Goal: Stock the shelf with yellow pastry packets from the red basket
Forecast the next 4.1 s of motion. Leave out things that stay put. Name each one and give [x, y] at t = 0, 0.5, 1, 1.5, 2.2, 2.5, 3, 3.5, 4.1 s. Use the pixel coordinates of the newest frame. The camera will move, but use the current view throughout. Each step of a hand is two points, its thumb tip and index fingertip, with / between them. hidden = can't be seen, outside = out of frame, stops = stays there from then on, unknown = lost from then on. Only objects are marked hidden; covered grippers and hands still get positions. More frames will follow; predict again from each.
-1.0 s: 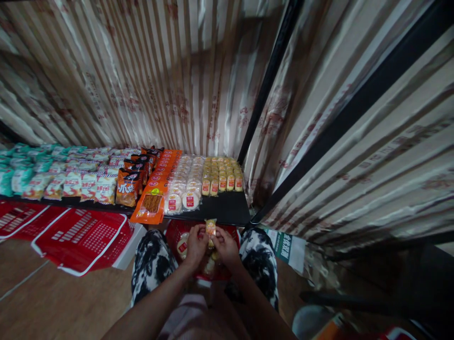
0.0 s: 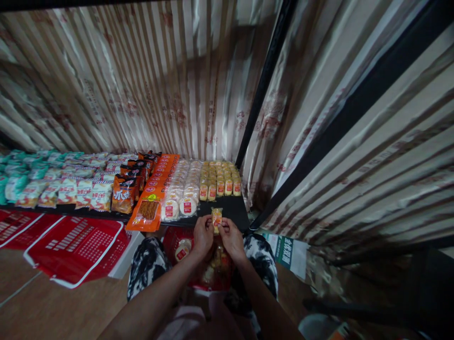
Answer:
yellow pastry packet: [217, 219] [220, 212] [222, 207] [223, 201] [221, 195] stops
left hand: [210, 225]/[213, 218] [213, 219]/[217, 211] [216, 215]/[220, 205] [220, 208]/[222, 201] [217, 206]/[218, 197] [216, 206]/[218, 198] [216, 207]/[220, 199] stops
right hand: [220, 225]/[218, 221] [222, 219]/[222, 213] [220, 214]/[224, 206] [223, 207]/[227, 199] [221, 199]/[225, 195] [221, 198]/[222, 197] [222, 199]/[220, 197] [223, 201]/[219, 198] [223, 203]/[221, 200]

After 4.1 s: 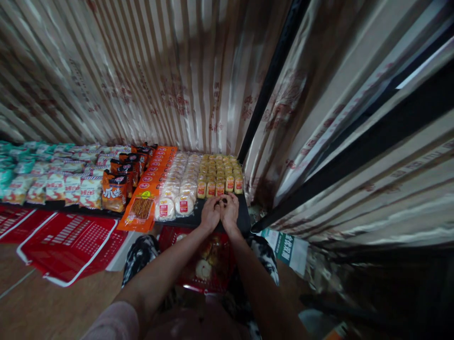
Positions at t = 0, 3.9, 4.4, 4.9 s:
left hand: [217, 207]/[222, 200] [190, 256]/[193, 250] [190, 251]/[194, 246] [192, 249]/[194, 246]
right hand: [223, 202]/[220, 198] [201, 264]/[198, 255] [199, 265]/[197, 255] [198, 261]/[203, 254]

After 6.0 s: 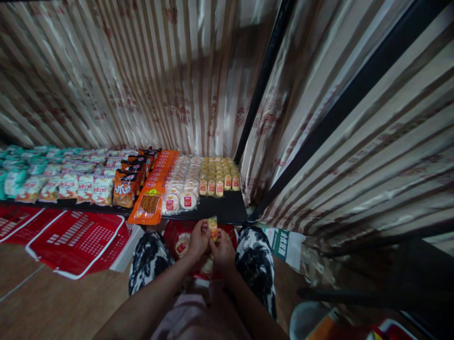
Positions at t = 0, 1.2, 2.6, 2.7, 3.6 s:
yellow pastry packet: [213, 230] [225, 206] [230, 194] [230, 193] [227, 189]
left hand: [209, 230]/[209, 223] [220, 215]/[223, 204] [229, 197]/[231, 192] stops
right hand: [212, 238]/[215, 231] [226, 213]/[228, 209] [231, 199]/[233, 191] stops

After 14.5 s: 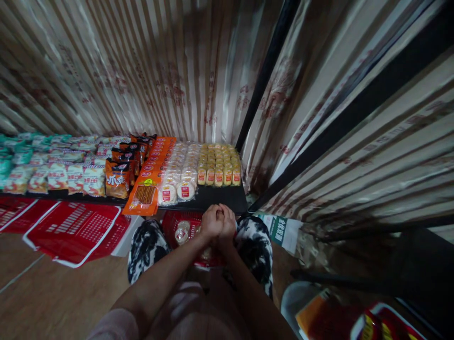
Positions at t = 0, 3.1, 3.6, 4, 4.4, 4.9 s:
left hand: [220, 213]/[224, 214] [198, 239]/[200, 232] [197, 239]/[199, 234] [197, 236]/[198, 234] [199, 230]/[200, 231] [202, 230]/[201, 227]
right hand: [222, 214]/[219, 205] [206, 241]/[199, 233] [207, 244]/[204, 235] [202, 244]/[202, 233] [202, 241]/[204, 233] [206, 236]/[208, 233]

